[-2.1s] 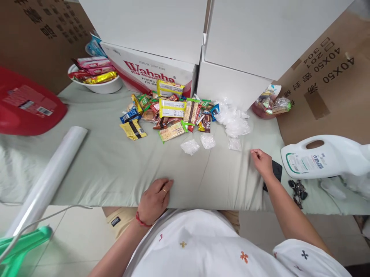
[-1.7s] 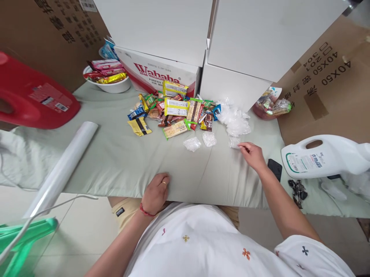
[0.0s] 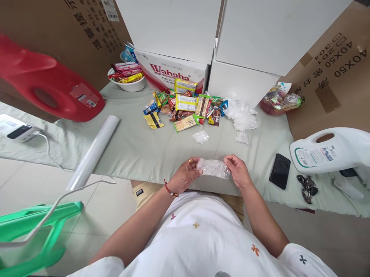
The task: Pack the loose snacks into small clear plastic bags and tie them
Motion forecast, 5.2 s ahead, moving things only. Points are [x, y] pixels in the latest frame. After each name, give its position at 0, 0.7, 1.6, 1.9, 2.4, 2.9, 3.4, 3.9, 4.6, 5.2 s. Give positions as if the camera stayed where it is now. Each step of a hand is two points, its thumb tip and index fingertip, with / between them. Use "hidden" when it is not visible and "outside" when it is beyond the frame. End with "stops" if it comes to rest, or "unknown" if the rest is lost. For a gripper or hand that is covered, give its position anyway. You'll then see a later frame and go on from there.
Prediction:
small clear plastic bag: [213, 168] [210, 175] [223, 170] [229, 166] [224, 170] [228, 166] [228, 165] [207, 165] [207, 159] [208, 160]
left hand: [204, 170]/[200, 162] [207, 171]/[208, 167] [213, 160]/[213, 160] [210, 157]/[206, 162] [212, 154]/[208, 159] [214, 153]/[210, 158] [216, 156]/[213, 158] [182, 155]/[178, 154] [212, 155]/[210, 160] [198, 146]/[197, 153]
right hand: [224, 160]/[225, 163] [214, 166]/[211, 168] [227, 158]/[225, 160] [234, 155]/[231, 158] [237, 154]/[235, 158] [241, 153]/[238, 158] [244, 153]/[242, 158] [236, 152]/[235, 157] [240, 150]/[237, 150] [228, 153]/[229, 156]

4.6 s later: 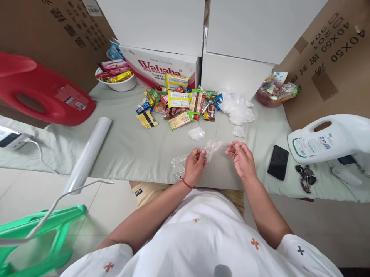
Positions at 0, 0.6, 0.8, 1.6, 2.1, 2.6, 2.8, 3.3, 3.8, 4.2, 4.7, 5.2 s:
small clear plastic bag: [203, 155] [204, 156] [206, 153] [197, 153] [199, 158] [196, 144] [192, 148] [202, 158] [196, 163] [202, 167] [201, 169] [201, 163]
left hand: [207, 151]/[205, 156] [192, 142]/[192, 149] [179, 143]/[178, 149] [189, 156]/[190, 150] [186, 159]/[190, 160] [171, 152]/[175, 151] [163, 153]/[166, 142] [180, 165]/[185, 171] [170, 173]/[177, 173] [182, 176]/[183, 178] [174, 175]/[170, 178] [189, 166]/[191, 156]
right hand: [235, 144]/[232, 144] [223, 148]/[225, 150] [236, 143]/[238, 147] [206, 150]/[203, 144] [214, 151]/[212, 149] [226, 151]/[225, 151] [224, 161]/[220, 164] [229, 166]/[225, 169] [217, 184]/[210, 173] [225, 193]/[221, 193] [203, 148]/[205, 152] [197, 142]/[195, 139]

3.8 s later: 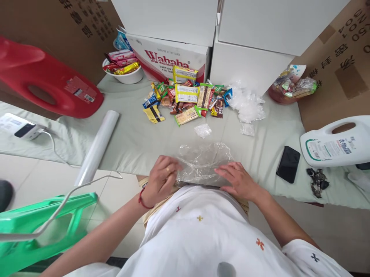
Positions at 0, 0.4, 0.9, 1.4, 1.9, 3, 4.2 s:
small clear plastic bag: [203, 162] [209, 166] [208, 168] [208, 161] [199, 163] stops
green-edged cracker packet: [187, 115] [187, 115] [187, 115] [187, 115] [187, 115] [204, 90] [199, 157]
left hand: [177, 171]/[184, 171] [188, 173]/[189, 175] [180, 172]/[177, 175] [196, 163]/[198, 153] [185, 156]/[186, 144] [182, 158]/[184, 147] [181, 156]/[182, 144]
right hand: [223, 183]/[216, 172] [232, 193]/[228, 193] [211, 146]/[212, 150] [204, 139]/[203, 136] [239, 199]/[228, 189] [197, 103]/[210, 94] [191, 111]/[186, 91]

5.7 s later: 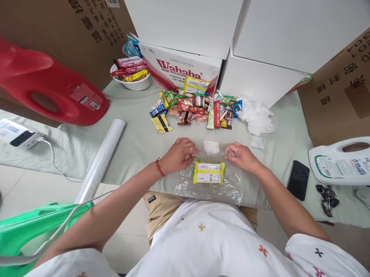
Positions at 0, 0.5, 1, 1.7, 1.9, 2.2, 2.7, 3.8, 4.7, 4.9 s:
small clear plastic bag: [209, 178] [210, 179] [210, 178] [207, 172] [206, 173] [204, 174] [206, 171] [211, 174] [202, 175] [206, 168]
left hand: [195, 156]/[197, 156] [195, 195]/[197, 187] [199, 185]/[207, 178] [202, 183]/[208, 179] [194, 188]/[208, 181] [197, 214]/[203, 181] [192, 164]/[190, 172] [204, 170]/[217, 166] [197, 173]/[190, 177] [204, 169]/[203, 173]
right hand: [225, 157]/[225, 156] [238, 188]/[229, 189] [231, 202]/[225, 204] [223, 166]/[220, 168] [219, 162]/[216, 165] [218, 162]/[216, 165] [220, 162]/[220, 167] [221, 163]/[223, 167] [205, 179]/[206, 164] [207, 179]/[205, 164]

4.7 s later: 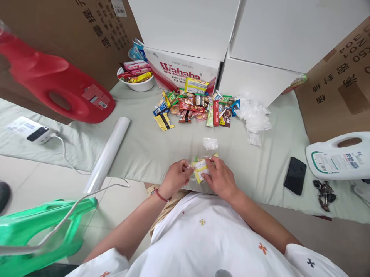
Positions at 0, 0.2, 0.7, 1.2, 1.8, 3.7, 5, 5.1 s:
small clear plastic bag: [201, 168] [205, 163] [205, 166] [213, 164] [207, 157] hidden hidden hidden
small clear plastic bag: [210, 143] [210, 143] [210, 143] [210, 143] [210, 143] [210, 143] [209, 156] [211, 155]
yellow and white snack packet: [202, 168] [206, 162] [205, 166] [213, 164] [207, 157] hidden hidden hidden
left hand: [196, 166]/[190, 170] [203, 163]/[202, 167] [193, 166]/[196, 158] [201, 171]/[208, 159] [204, 169]/[210, 155] [189, 168]/[187, 166] [199, 157]/[194, 157] [198, 157]/[191, 157]
right hand: [204, 173]/[205, 159] [206, 172]/[204, 159] [212, 176]/[202, 162] [221, 173]/[219, 155] [211, 172]/[206, 156] [296, 96]/[292, 96] [223, 159]/[223, 165] [226, 158]/[224, 164]

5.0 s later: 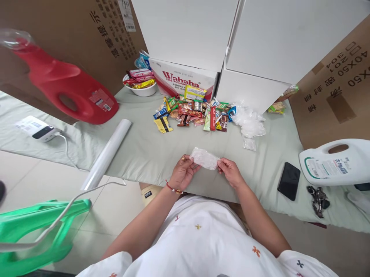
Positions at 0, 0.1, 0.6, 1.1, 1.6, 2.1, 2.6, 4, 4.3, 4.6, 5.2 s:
small clear plastic bag: [205, 158] [206, 158] [208, 160] [212, 159] [210, 163] [210, 167] [215, 166] [211, 164] [221, 164] [216, 169] [223, 170]
left hand: [195, 159]/[189, 159] [193, 158]/[187, 159] [211, 163]/[208, 165] [200, 159]/[198, 161] [198, 160]/[195, 162] [203, 157]/[205, 158] [213, 162]/[210, 162] [204, 156]/[200, 161] [194, 150]/[193, 155] [216, 156]/[211, 161] [221, 175]/[212, 180]
right hand: [218, 161]/[218, 167] [220, 161]/[219, 167] [214, 170]/[211, 169] [224, 160]/[224, 163] [221, 158]/[222, 153] [220, 158]/[217, 158] [222, 157]/[217, 157] [221, 161]/[218, 167] [230, 159]/[228, 166] [224, 164]/[223, 170] [233, 158]/[233, 165]

